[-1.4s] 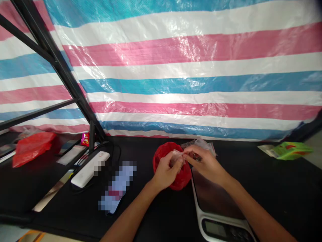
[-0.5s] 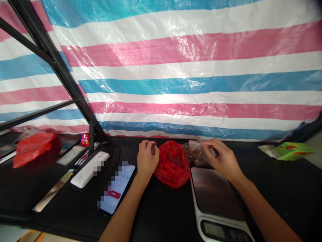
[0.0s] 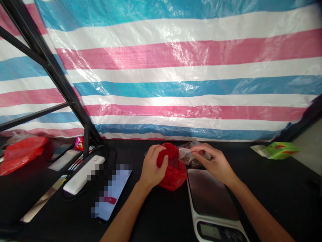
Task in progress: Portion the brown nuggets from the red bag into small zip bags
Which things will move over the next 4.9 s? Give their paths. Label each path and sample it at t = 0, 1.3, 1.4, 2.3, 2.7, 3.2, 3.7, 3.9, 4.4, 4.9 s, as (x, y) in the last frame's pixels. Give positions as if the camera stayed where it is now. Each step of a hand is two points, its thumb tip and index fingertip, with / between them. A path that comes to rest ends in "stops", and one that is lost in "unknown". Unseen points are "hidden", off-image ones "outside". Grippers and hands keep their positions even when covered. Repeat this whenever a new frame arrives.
small clear zip bag: (188, 156) (175, 154) (177, 155) (174, 158) (160, 145) (187, 161) (216, 153) (217, 154) (225, 154) (225, 154)
left hand: (165, 156)/(167, 149) (168, 153)/(164, 148) (162, 151)/(161, 146) (177, 166)/(175, 158) (162, 151)/(158, 145) (184, 172)/(182, 159) (175, 172)/(177, 173) (178, 178)/(178, 181) (161, 162)/(168, 155) (159, 160)/(163, 162)
right hand: (193, 153)/(192, 150) (185, 157)/(183, 151) (185, 157)/(183, 151) (184, 159)/(181, 159) (197, 148)/(194, 145) (192, 155)/(188, 145) (221, 149)/(218, 149) (208, 147)/(205, 146) (168, 209)/(169, 208) (175, 177)/(172, 181)

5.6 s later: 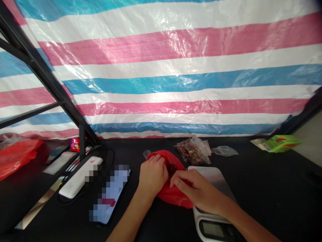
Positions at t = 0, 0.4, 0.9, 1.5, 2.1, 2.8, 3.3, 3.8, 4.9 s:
small clear zip bag: hidden (195, 149) (194, 149) (183, 160) (180, 161) (183, 168) (181, 168) (170, 162) (174, 163)
left hand: (160, 163)/(164, 168) (166, 167)/(174, 158) (176, 168)/(182, 157) (177, 165)/(180, 162) (181, 161)/(179, 167) (185, 164)/(182, 171) (179, 165)/(175, 171) (161, 155)/(158, 160) (176, 172)/(178, 149)
right hand: (172, 180)/(174, 192) (199, 145)/(197, 142) (199, 146)/(198, 141) (185, 165)/(185, 153) (179, 165)/(177, 156) (182, 162)/(179, 152) (184, 166)/(179, 153) (180, 165)/(177, 150) (182, 164)/(180, 164)

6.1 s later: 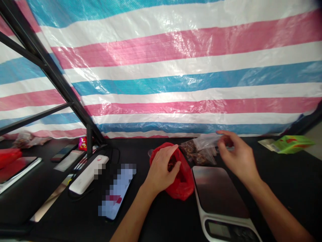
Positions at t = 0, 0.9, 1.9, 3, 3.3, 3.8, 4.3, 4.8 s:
small clear zip bag: (207, 141) (220, 145) stops
small clear zip bag: hidden (206, 156) (207, 155) (190, 166) (189, 166) (188, 167) (187, 170) (184, 164)
left hand: (178, 163)/(178, 146) (173, 159)/(180, 152) (168, 157)/(175, 152) (186, 165)/(186, 173) (189, 172)/(187, 175) (187, 174)/(188, 175) (189, 168)/(186, 172) (177, 164)/(176, 168)
right hand: (220, 140)/(218, 131) (229, 168)/(228, 169) (212, 153)/(214, 157) (186, 169)/(187, 176) (185, 168)/(187, 176) (187, 168)/(192, 176) (187, 169)/(191, 178) (191, 168)/(200, 178)

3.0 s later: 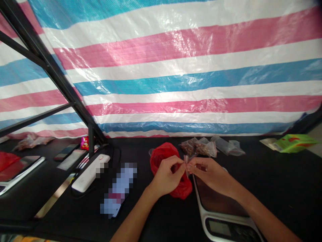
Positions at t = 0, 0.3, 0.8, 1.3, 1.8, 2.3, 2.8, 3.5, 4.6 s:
small clear zip bag: (190, 165) (189, 165) (188, 166) (187, 168) (185, 163) (178, 157) (177, 161) (175, 160) (177, 159)
left hand: (186, 164)/(187, 172) (189, 171)/(187, 174) (188, 173)/(189, 174) (189, 167)/(187, 171) (178, 163)/(176, 167) (165, 154)/(166, 151) (178, 168)/(179, 153) (179, 171)/(179, 152) (178, 166)/(178, 149)
right hand: (186, 168)/(188, 175) (186, 167)/(187, 175) (187, 167)/(192, 175) (188, 168)/(191, 176) (191, 167)/(200, 177) (189, 160)/(190, 151) (185, 167)/(181, 160) (191, 167)/(185, 169) (194, 168)/(189, 169)

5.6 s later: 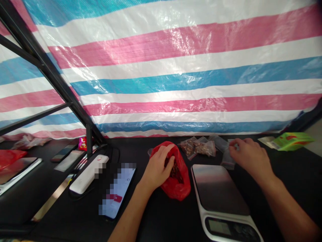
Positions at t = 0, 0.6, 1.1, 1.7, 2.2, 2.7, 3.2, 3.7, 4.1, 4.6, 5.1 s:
small clear zip bag: (229, 157) (239, 168) stops
small clear zip bag: (207, 149) (197, 157) (185, 168) (187, 171) (179, 165) (177, 160) stops
left hand: (173, 158)/(175, 146) (173, 159)/(178, 150) (186, 165)/(185, 171) (187, 167)/(186, 173) (176, 162)/(173, 167) (165, 158)/(166, 155) (183, 172)/(181, 151) (178, 170)/(181, 152) (179, 167)/(180, 151) stops

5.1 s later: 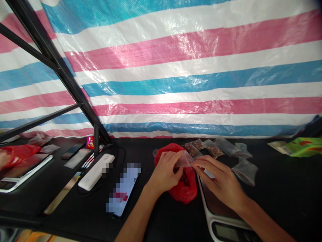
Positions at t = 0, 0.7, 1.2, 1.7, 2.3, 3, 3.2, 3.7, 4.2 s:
red plastic bag of nuggets: (178, 174) (178, 174) (178, 173) (180, 164) (183, 171) stops
small clear zip bag: (185, 160) (186, 158) (216, 159) (220, 153) stops
left hand: (182, 167)/(186, 154) (183, 166)/(183, 149) (166, 154)/(169, 145) (167, 160)/(174, 146) (173, 162)/(183, 162) (176, 164)/(186, 166) (177, 163)/(186, 166) stops
right hand: (197, 169)/(189, 164) (202, 161)/(198, 159) (206, 163)/(201, 157) (195, 180)/(195, 186) (203, 162)/(196, 160) (204, 159)/(198, 156) (201, 163)/(195, 162) (198, 164)/(194, 162) (202, 155)/(199, 151)

